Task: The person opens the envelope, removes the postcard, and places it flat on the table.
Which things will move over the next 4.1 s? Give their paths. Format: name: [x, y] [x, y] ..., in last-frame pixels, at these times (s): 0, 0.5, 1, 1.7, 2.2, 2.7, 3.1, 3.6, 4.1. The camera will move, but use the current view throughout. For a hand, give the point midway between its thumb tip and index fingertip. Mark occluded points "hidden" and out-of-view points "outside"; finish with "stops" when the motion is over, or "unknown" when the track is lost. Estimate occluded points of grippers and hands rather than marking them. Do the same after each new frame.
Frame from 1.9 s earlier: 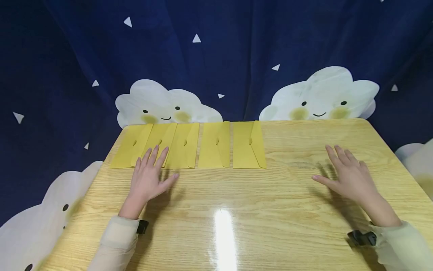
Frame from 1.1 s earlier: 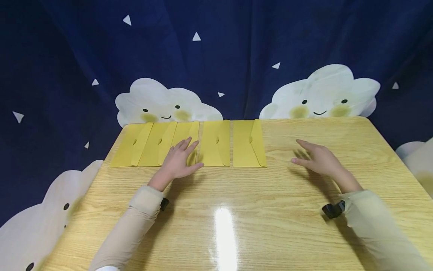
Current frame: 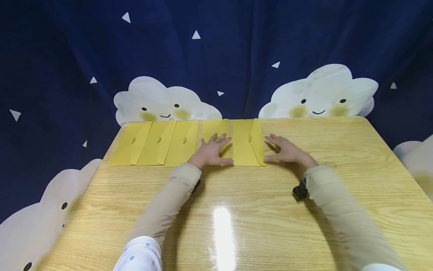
yellow envelope: [248, 141] [249, 141] [249, 143] [253, 148] [255, 152] [257, 156] [258, 159] [258, 163] [259, 167]
left hand: [234, 149] [244, 151] unknown
right hand: [267, 147] [261, 150] [262, 152] [267, 159] [269, 163] unknown

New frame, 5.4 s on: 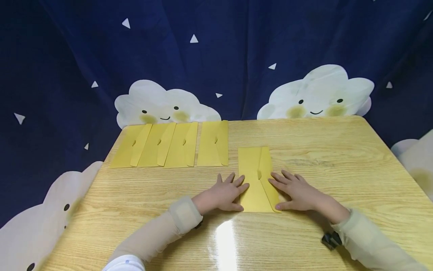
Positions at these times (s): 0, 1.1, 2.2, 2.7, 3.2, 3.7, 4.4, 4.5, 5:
left hand: [248, 196] [252, 190] [261, 179] stops

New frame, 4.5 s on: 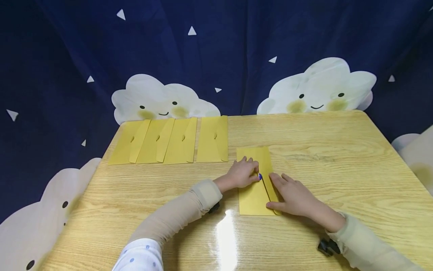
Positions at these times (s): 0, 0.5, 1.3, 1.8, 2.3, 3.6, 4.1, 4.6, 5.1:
blue postcard with white text: [260, 177] [260, 177] [260, 177] [260, 177] [260, 177] [260, 177] [260, 177] [260, 177] [274, 174]
left hand: [260, 176] [260, 176] [260, 176] [260, 176] [259, 172] [274, 172] stops
right hand: [270, 189] [274, 187] [280, 185] [281, 188] [281, 188] [282, 188] [281, 187] [278, 189] [278, 190]

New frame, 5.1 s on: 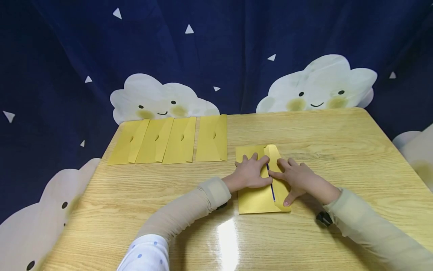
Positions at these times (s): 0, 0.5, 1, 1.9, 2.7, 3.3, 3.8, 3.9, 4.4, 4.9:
blue postcard with white text: [270, 176] [271, 177] [272, 179] [276, 179] [278, 178] [279, 177] [279, 177] [280, 177] [284, 175] [290, 175]
right hand: [277, 189] [277, 189] [278, 187] [282, 186] [287, 179] [286, 171] [283, 168] [283, 168] [292, 166] [303, 165]

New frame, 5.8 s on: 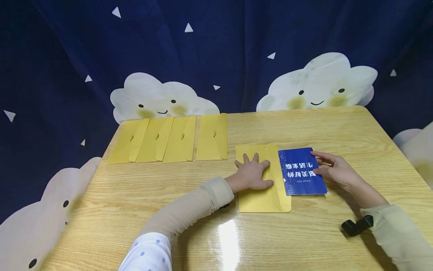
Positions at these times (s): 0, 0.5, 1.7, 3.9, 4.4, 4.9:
yellow envelope: [261, 177] [264, 176] [265, 176] [295, 149] [303, 144] [307, 142]
blue postcard with white text: [302, 171] [307, 169] [322, 167] hidden [361, 140] [361, 139]
left hand: [273, 172] [273, 172] [257, 196] [291, 166] [300, 160] [303, 158]
right hand: [313, 160] [319, 159] [336, 158] unknown

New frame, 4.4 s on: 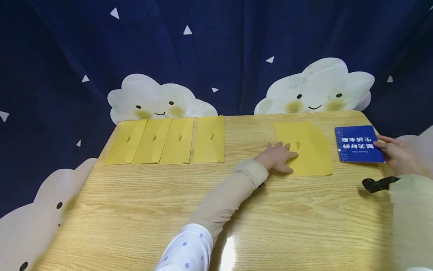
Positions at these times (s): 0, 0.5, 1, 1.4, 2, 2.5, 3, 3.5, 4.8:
yellow envelope: [301, 148] [305, 146] [306, 146] [310, 144] [318, 138] stops
left hand: [298, 163] [301, 162] [302, 161] [306, 159] [314, 151] [310, 153] [291, 160] [263, 168] [211, 147]
right hand: [376, 138] [377, 138] [367, 149] [367, 147] [368, 142] [356, 140] [322, 152] [299, 161] [240, 148]

